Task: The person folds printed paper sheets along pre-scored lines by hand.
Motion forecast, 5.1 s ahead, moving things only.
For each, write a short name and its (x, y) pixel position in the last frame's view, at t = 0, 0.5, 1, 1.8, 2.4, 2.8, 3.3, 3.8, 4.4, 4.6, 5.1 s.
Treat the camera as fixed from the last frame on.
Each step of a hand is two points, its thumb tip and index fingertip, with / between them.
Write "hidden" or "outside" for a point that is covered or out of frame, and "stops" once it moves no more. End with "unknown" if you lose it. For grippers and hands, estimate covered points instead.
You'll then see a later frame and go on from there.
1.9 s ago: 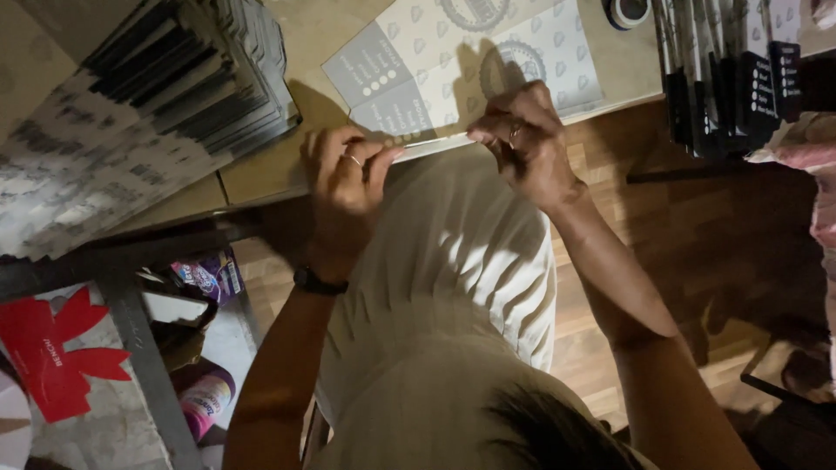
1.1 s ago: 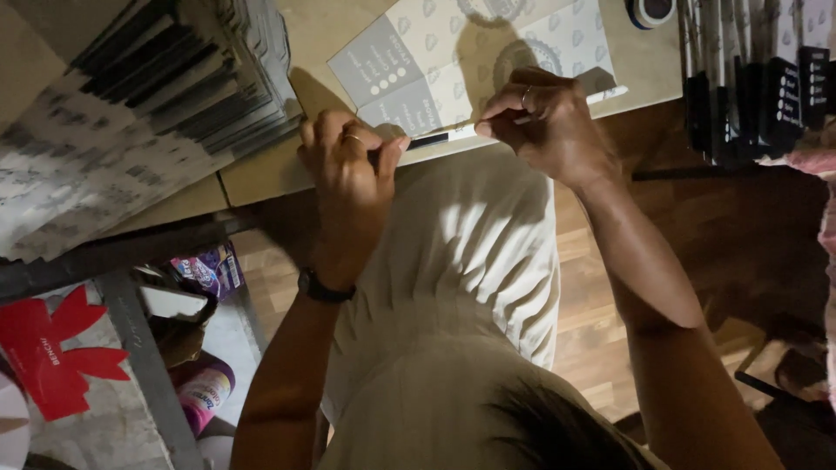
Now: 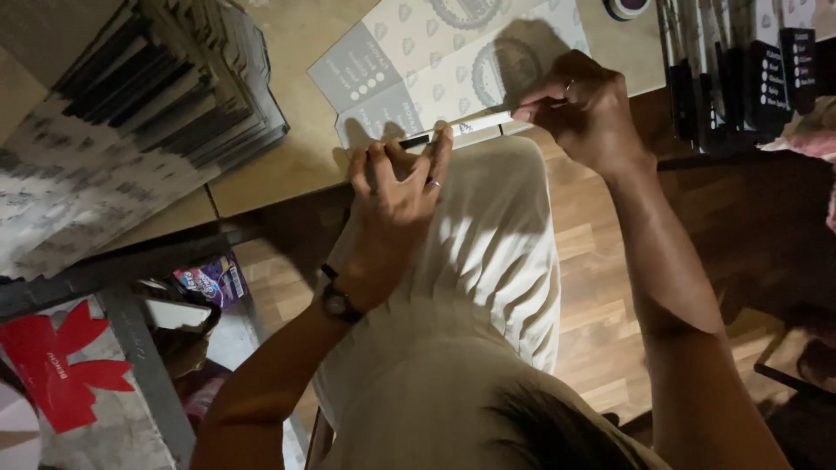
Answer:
small round white jar with dark center: (628, 5) (628, 5) (628, 5) (643, 39) (635, 86) (511, 121) (491, 125) (478, 124) (474, 126) (436, 130) (415, 133)
left hand: (406, 156)/(445, 127) (431, 196)/(382, 144) (398, 148)/(463, 120) (416, 147)/(460, 123) (421, 143)/(463, 120) (414, 145)/(463, 120) (406, 158)/(465, 119) (409, 147)/(458, 118) (399, 167)/(417, 123) (431, 180)/(416, 126) (451, 160)/(432, 124)
right hand: (516, 107)/(520, 110) (526, 112)/(541, 91) (531, 102)/(548, 97) (618, 31)/(615, 29) (621, 78)/(633, 64) (509, 127)/(514, 113) (493, 128)/(491, 110) (502, 135)/(492, 121) (476, 139)/(470, 113) (430, 149)/(429, 114) (476, 145)/(467, 120)

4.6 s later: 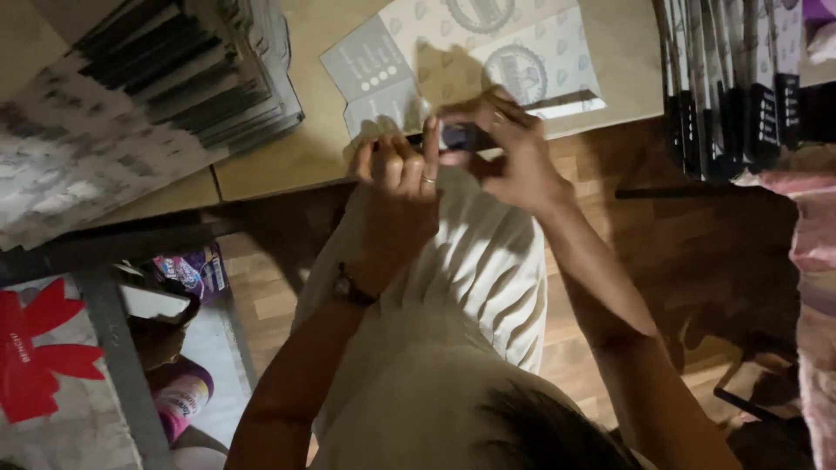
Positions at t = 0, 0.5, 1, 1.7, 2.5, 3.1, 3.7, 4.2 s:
printed shawarma wrapper sheet: (466, 65) (468, 64) (469, 68) (489, 66) (487, 61) (500, 81) (500, 95) (487, 89)
small round white jar with dark center: (453, 134) (430, 136) (331, 138) (315, 141) (311, 153) stops
left hand: (441, 184)/(430, 130) (461, 166)/(446, 129) (352, 157)/(346, 139) (335, 157)/(333, 138) (457, 49)/outside (468, 80)/(469, 84) (489, 130)/(481, 144) (457, 137)/(463, 132)
right hand: (442, 153)/(446, 118) (489, 152)/(482, 127) (489, 148)/(484, 129) (479, 156)/(491, 126) (484, 154)/(491, 132) (481, 156)/(489, 126) (491, 157)/(493, 135) (533, 118)/(538, 122)

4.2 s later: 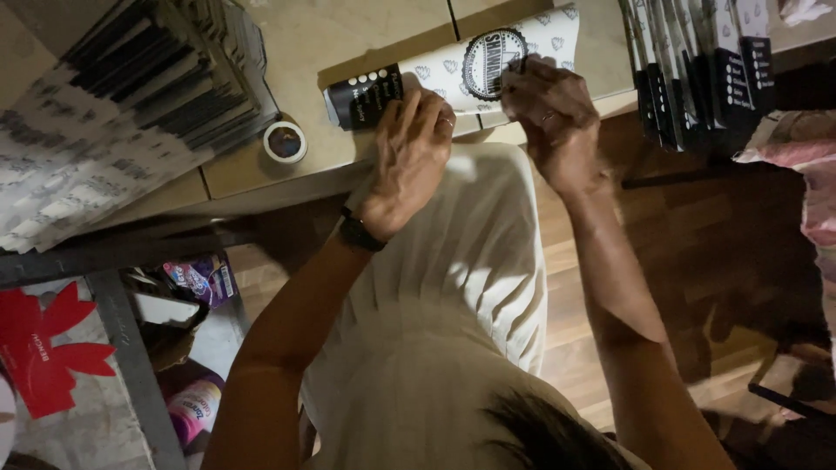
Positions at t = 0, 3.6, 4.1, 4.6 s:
left hand: (434, 126)/(439, 121) (427, 100)/(421, 116) (416, 145)/(410, 104) (399, 190)/(385, 86)
right hand: (500, 99)/(503, 102) (545, 92)/(529, 94) (537, 94)/(524, 97) (512, 127)/(510, 94)

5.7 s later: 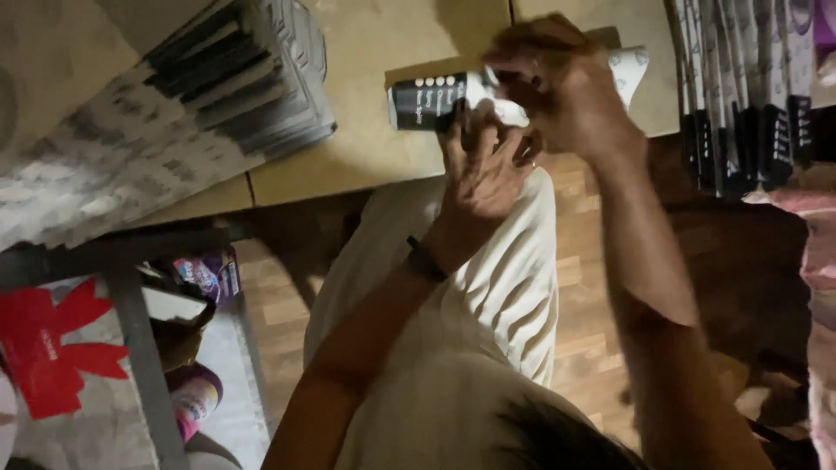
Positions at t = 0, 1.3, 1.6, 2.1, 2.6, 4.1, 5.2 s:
printed shawarma wrapper sheet: (512, 99) (516, 94) (526, 89) (525, 87) (514, 92) (516, 110) (763, 111)
small round white jar with dark center: (499, 78) (562, 61) (409, 106) hidden hidden (588, 57) (658, 36)
left hand: (527, 158)/(541, 138) (520, 138)/(554, 119) (524, 144)/(532, 146) (508, 145)/(548, 115) (493, 130)/(517, 103) (513, 141)/(521, 131) (521, 205)/(520, 204)
right hand: (496, 76)/(482, 58) (549, 74)/(547, 50) (411, 118)/(393, 103) (644, 37)/(650, 39) (607, 125)/(606, 118) (594, 60)/(579, 42) (824, 97)/outside

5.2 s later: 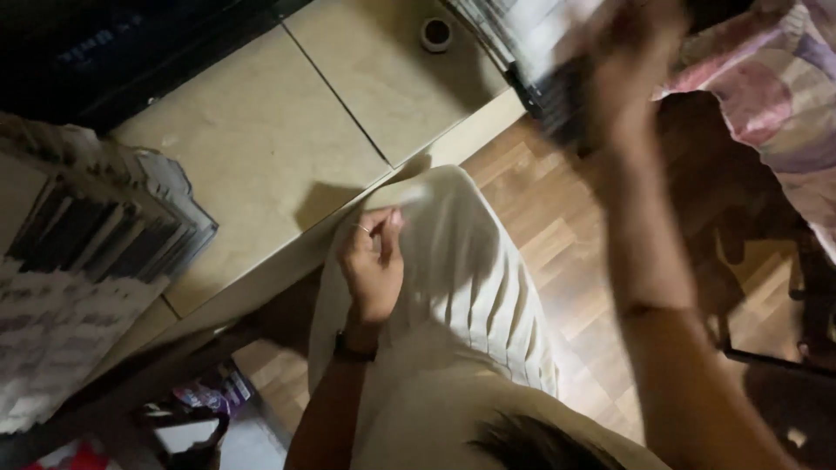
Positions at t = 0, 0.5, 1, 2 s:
left hand: (391, 217)/(396, 215) (423, 236)/(424, 240) (485, 123)/(489, 121) (501, 8)/(492, 18)
right hand: (584, 12)/(608, 29) (568, 6)/(579, 17) (508, 28)/(511, 10) (506, 32)/(507, 32)

